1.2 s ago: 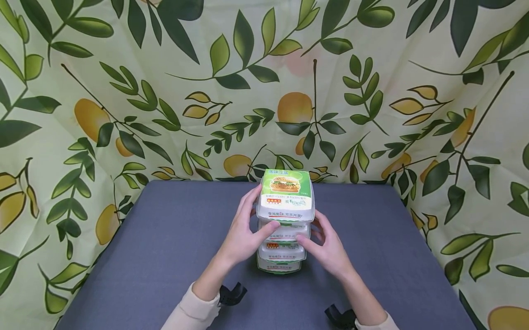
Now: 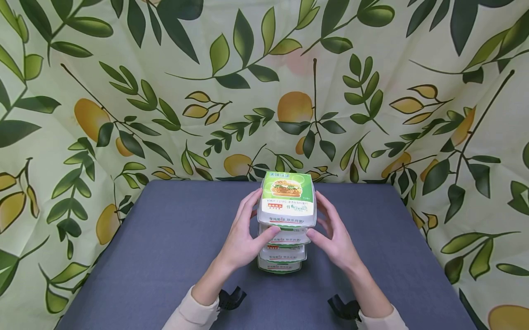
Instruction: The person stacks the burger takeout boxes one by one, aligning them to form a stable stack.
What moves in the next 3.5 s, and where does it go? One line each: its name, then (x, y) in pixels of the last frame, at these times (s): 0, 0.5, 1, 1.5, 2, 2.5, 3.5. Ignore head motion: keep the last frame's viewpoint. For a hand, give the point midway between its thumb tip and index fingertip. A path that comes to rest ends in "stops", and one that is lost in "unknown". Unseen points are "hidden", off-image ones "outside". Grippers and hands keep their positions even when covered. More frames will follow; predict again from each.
left hand: (273, 210) (267, 207) (268, 206) (267, 207) (268, 207) (267, 209) (261, 210)

